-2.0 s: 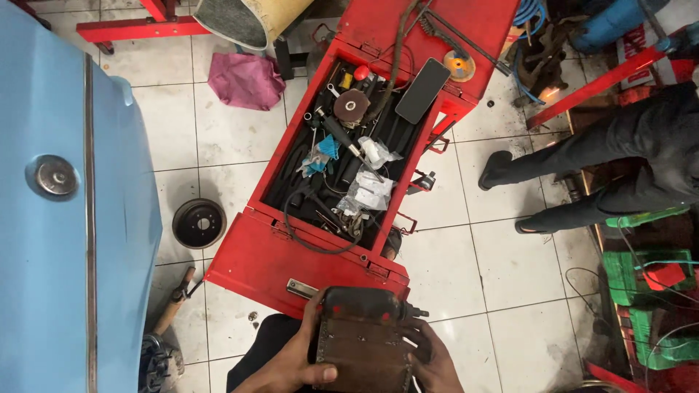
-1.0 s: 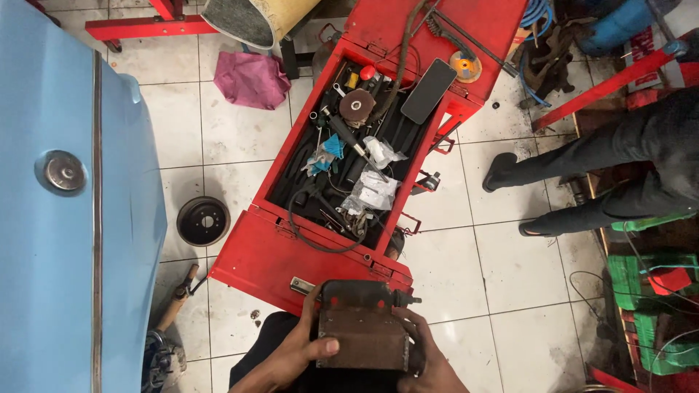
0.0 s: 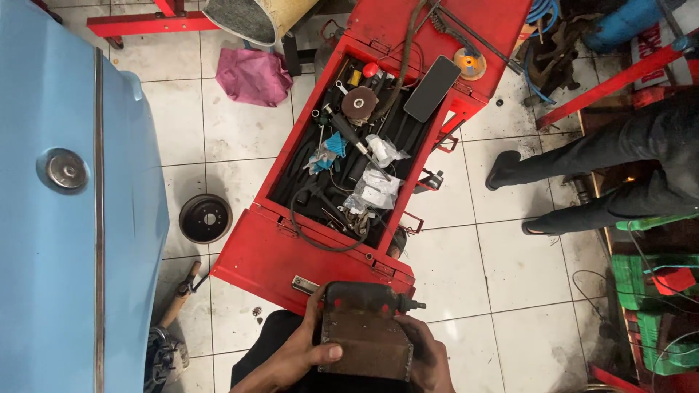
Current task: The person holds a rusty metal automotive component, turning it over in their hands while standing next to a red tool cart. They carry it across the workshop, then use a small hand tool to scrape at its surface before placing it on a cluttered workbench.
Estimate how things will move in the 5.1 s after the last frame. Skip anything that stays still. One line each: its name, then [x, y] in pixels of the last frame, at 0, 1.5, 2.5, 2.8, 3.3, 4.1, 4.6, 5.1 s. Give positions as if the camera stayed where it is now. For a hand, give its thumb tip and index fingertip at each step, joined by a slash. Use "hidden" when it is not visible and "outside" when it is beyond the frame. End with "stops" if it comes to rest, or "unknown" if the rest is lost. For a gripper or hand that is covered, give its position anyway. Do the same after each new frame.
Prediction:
rusty welded metal block: [365, 344] [366, 344] [380, 353] [380, 360] [384, 341] [388, 332] [406, 324] [407, 290]
rusty dished plate with holes and stud: [360, 299] [361, 298] [363, 309] [366, 316] [353, 348] [363, 347] [372, 329] [372, 271]
left hand: [339, 351]/[327, 285] [338, 350]/[326, 286] [363, 363]/[347, 278] [364, 344]/[356, 287] [367, 308]/[362, 287] [351, 332]/[349, 309] [370, 315]/[375, 308] [387, 280]/[380, 255]
right hand: [388, 353]/[398, 318] [387, 352]/[401, 313] [393, 390]/[364, 277] [378, 371]/[362, 282] [378, 343]/[365, 282] [386, 336]/[376, 283] [412, 317]/[407, 289] [417, 287]/[425, 251]

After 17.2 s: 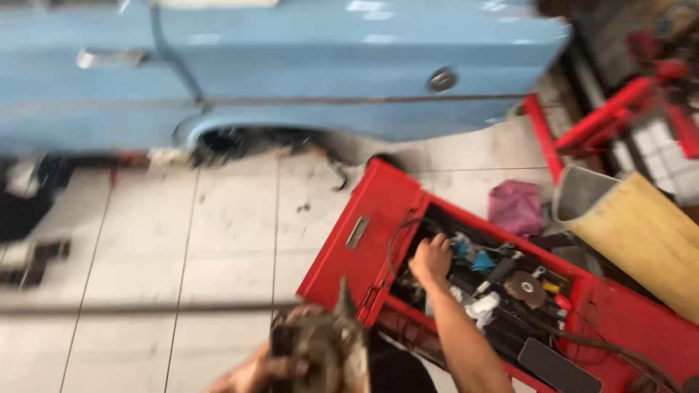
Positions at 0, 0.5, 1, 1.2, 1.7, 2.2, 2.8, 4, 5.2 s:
rusty dished plate with holes and stud: hidden [317, 391] outside outside outside outside outside [324, 389] [469, 294]
thin pointed metal scribe: hidden [439, 241] outside outside hidden hidden hidden hidden hidden
right hand: [411, 261]/[424, 249] [441, 236]/[449, 228] outside/[360, 388] outside outside [369, 392]/[336, 392] [363, 388]/[332, 390] [430, 328]/[422, 323] [491, 303]/[498, 283]

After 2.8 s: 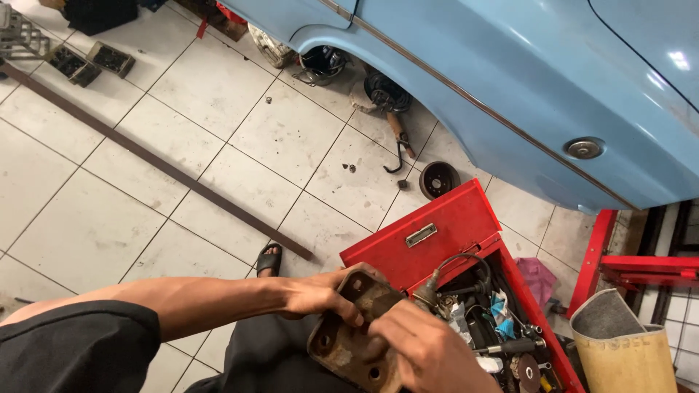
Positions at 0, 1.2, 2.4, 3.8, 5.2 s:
rusty welded metal block: hidden hidden [355, 328] [351, 276] [324, 318]
rusty dished plate with holes and stud: [360, 330] [361, 328] [494, 325] [468, 268] [454, 254]
left hand: [356, 320]/[377, 287] [347, 321]/[365, 287] [357, 283]/[375, 282] [334, 246]/[339, 230] [301, 304]/[308, 271]
right hand: [391, 346]/[369, 332] [459, 331]/[451, 323] [506, 341]/[517, 329] [476, 279]/[483, 275] [370, 324]/[360, 324]

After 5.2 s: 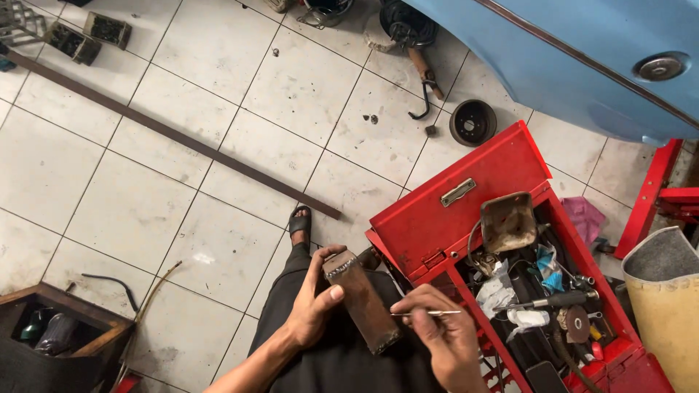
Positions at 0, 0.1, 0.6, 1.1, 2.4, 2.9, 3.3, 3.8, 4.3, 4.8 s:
rusty welded metal block: [362, 302] [361, 303] [361, 302] [360, 302] [361, 298] [378, 210] [383, 208] [379, 226] [320, 237] [320, 255]
thin pointed metal scribe: [426, 313] [409, 313] [398, 310] [391, 316] [398, 303] [421, 232] [422, 235] [439, 251] [457, 302] hidden
left hand: [338, 291]/[343, 250] [343, 294]/[344, 251] [346, 290]/[344, 253] [344, 287]/[344, 253] [344, 278]/[348, 248] [363, 211]/[358, 162] [367, 200]/[367, 160] [365, 207]/[369, 177] [309, 205]/[324, 206] [302, 227]/[318, 226]
right hand: [413, 312]/[401, 310] [400, 315]/[398, 310] [382, 303]/[388, 300] [375, 309]/[380, 305] [385, 300]/[386, 297] [406, 225]/[412, 221] [406, 226]/[410, 224] [430, 249]/[430, 246] [454, 297]/[457, 293] [429, 251]/[439, 247]

